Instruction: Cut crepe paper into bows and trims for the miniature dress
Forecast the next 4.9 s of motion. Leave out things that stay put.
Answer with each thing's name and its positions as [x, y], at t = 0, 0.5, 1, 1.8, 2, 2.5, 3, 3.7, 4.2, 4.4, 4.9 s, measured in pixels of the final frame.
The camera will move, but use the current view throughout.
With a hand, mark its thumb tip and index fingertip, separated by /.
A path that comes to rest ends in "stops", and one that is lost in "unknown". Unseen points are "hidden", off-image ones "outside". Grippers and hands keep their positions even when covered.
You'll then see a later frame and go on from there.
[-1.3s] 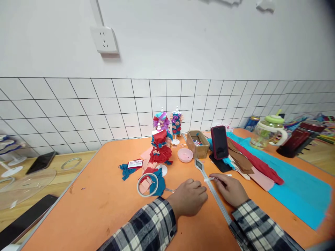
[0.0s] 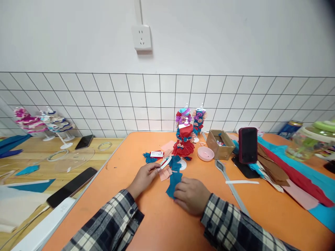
teal crepe paper scrap: [174, 185] [168, 195] stops
small pink crepe paper piece: [165, 174] [165, 174] [165, 174] [172, 164] [172, 164] [169, 173] [168, 168] [176, 176] [182, 182] [185, 185] [190, 185]
left hand: [159, 168]/[162, 168] [160, 168]/[162, 169] [162, 172]/[164, 172] [162, 177]/[167, 169] [167, 175]/[167, 165] [166, 169]/[168, 170] [165, 168]/[165, 170] [163, 174]/[168, 172] [166, 176]/[170, 170] [173, 193]/[175, 187] [177, 183]/[180, 177]
right hand: [176, 199]/[177, 195] [170, 167]/[170, 168] unknown

